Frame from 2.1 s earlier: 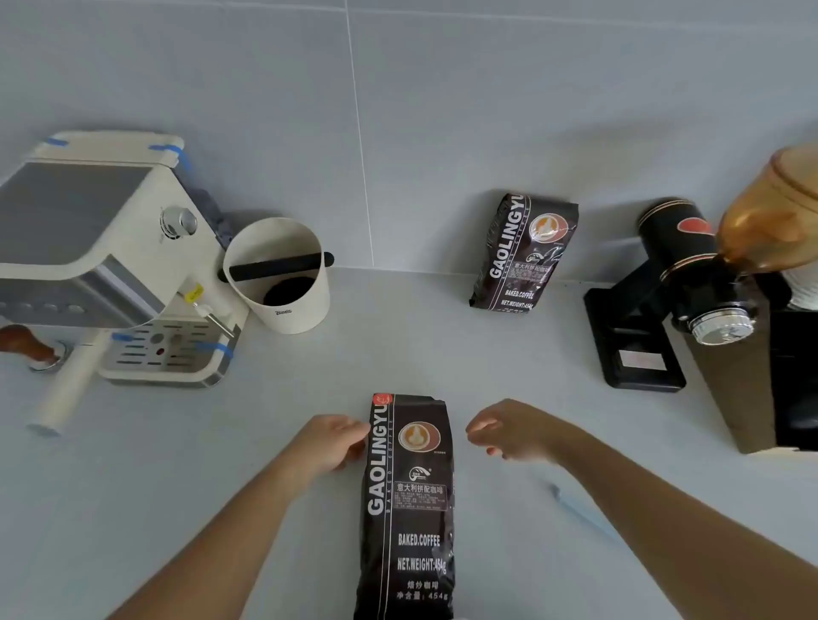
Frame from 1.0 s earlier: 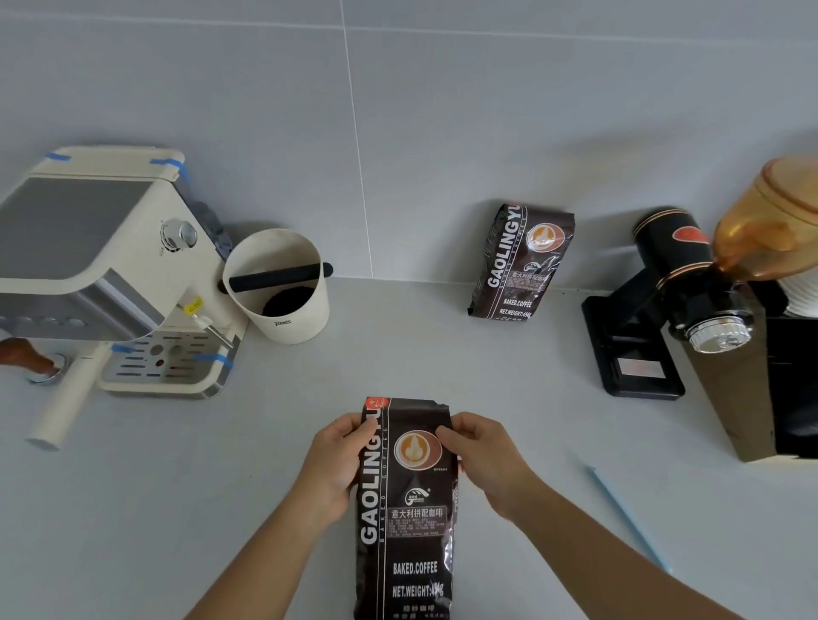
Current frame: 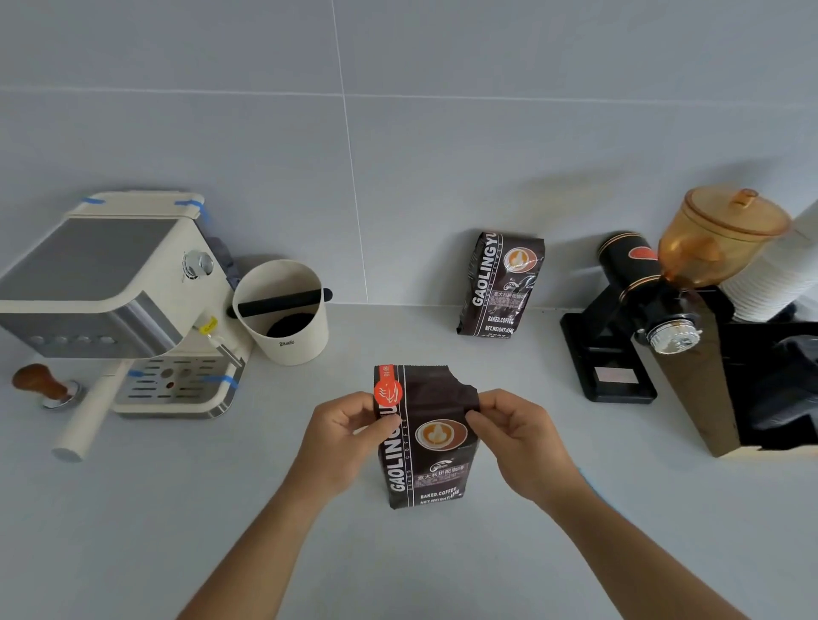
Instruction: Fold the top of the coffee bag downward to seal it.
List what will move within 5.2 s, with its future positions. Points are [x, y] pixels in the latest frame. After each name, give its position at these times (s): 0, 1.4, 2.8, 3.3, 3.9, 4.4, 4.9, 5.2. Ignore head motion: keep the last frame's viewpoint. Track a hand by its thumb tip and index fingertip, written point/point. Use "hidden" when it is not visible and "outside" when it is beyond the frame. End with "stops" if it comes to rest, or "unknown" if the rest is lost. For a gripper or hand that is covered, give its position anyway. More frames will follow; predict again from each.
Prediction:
dark brown coffee bag: [426, 444] [444, 434] [444, 452] [443, 452] [447, 461] [446, 463] stops
left hand: [394, 418]/[397, 417] [411, 420]/[411, 391] [443, 439]/[440, 410] [434, 429]/[433, 419] [416, 416]/[423, 387] [415, 416]/[424, 413] [416, 409]/[425, 406] [429, 452]/[424, 410]
right hand: [470, 413]/[456, 408] [468, 427]/[478, 435] [459, 440]/[459, 441] [463, 412]/[465, 365] [459, 412]/[452, 401] [459, 411]/[455, 416] [461, 419]/[450, 399] [454, 425]/[443, 403]

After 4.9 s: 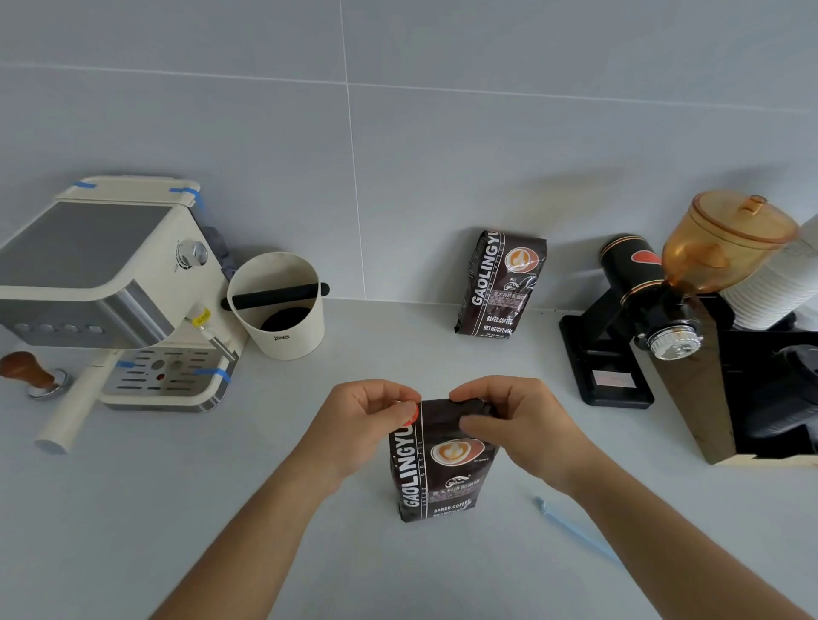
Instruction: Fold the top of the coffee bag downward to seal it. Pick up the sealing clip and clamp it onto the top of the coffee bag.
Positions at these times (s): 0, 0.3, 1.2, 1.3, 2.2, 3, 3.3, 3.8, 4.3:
dark brown coffee bag: [441, 465] [438, 469] [437, 471] [438, 473] [441, 473] [459, 475] [459, 473] [466, 475] [458, 470]
light blue sealing clip: [579, 531] [579, 531] [579, 531] [579, 531] [579, 531] [579, 531] [579, 531] [678, 525] [742, 483]
left hand: [413, 409]/[423, 407] [425, 453]/[421, 410] [417, 428]/[420, 424] [423, 427]/[421, 426] [430, 419]/[425, 425] [428, 424]/[433, 428] [424, 426]/[431, 429] [428, 431]/[437, 423] [417, 425]/[430, 419]
right hand: [459, 420]/[448, 400] [452, 426]/[441, 404] [451, 431]/[442, 426] [453, 432]/[444, 420] [474, 416]/[470, 425] [526, 413]/[517, 410] [599, 480]/[591, 479] [626, 535]/[628, 536] [615, 472]/[618, 472]

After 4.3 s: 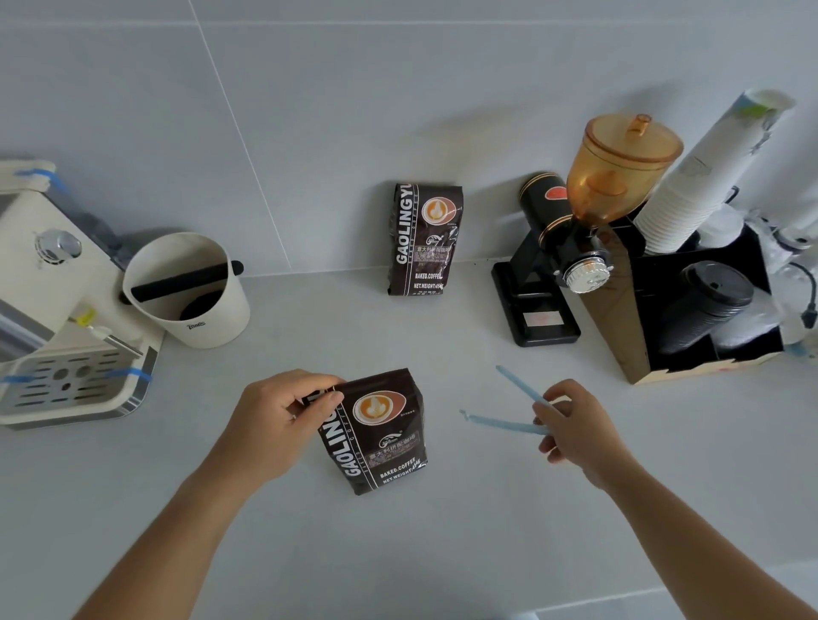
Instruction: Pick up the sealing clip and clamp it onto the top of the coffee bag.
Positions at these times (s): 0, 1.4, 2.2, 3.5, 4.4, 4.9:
dark brown coffee bag: [376, 431] [369, 429] [368, 431] [370, 433] [365, 438] [364, 442]
light blue sealing clip: [516, 408] [372, 372] [364, 383] [350, 384] [341, 392] [338, 396]
left hand: [330, 394]/[342, 386] [322, 376]/[333, 348] [326, 385]/[326, 376] [323, 390]/[331, 368] [311, 408]/[311, 380] [307, 409]/[309, 398]
right hand: [539, 406]/[542, 405] [404, 384]/[395, 377] [391, 392]/[387, 362] [393, 396]/[381, 362] [382, 395]/[379, 382] [383, 396]/[382, 383]

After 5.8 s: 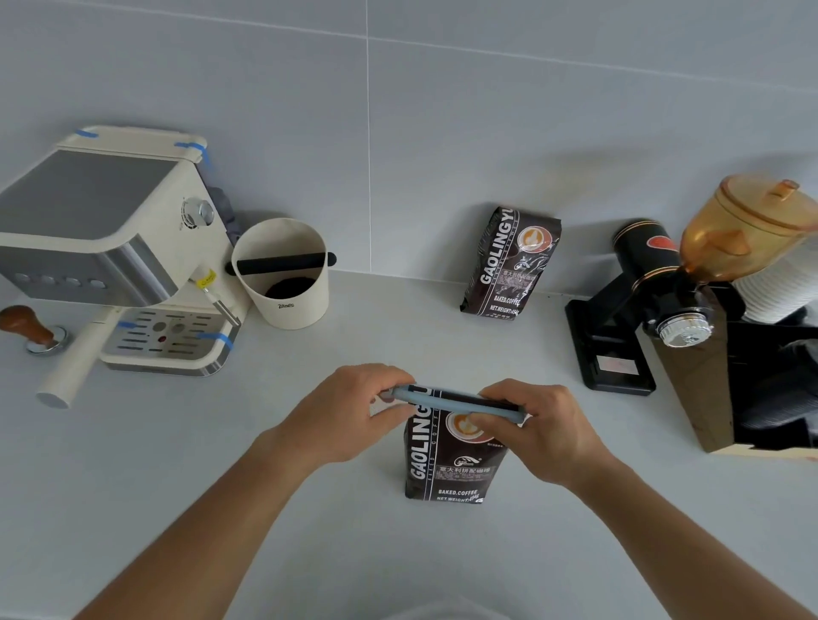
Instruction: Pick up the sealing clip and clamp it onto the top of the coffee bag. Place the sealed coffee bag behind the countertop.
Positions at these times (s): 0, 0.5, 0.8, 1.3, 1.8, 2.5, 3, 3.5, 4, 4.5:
dark brown coffee bag: [452, 449] [456, 451] [455, 452] [453, 449] [453, 445] [442, 406] [423, 320] [412, 260] [413, 252] [414, 249]
light blue sealing clip: [454, 404] [460, 399] [455, 400] [452, 397] [454, 392] [441, 349] [426, 267] [410, 220] [410, 213] [412, 209]
left hand: [413, 400]/[417, 387] [431, 397]/[431, 395] [428, 400]/[431, 391] [428, 460]/[425, 413] [425, 444]/[424, 406] [410, 424]/[408, 388] [395, 327]/[388, 303] [390, 270]/[394, 243] [391, 265]/[392, 243] [391, 262]/[392, 247]
right hand: [474, 416]/[478, 393] [500, 405]/[498, 395] [497, 406]/[495, 398] [492, 417]/[491, 396] [478, 452]/[474, 404] [468, 418]/[476, 387] [450, 331]/[453, 306] [434, 274]/[433, 249] [432, 267]/[432, 243] [432, 259]/[433, 237]

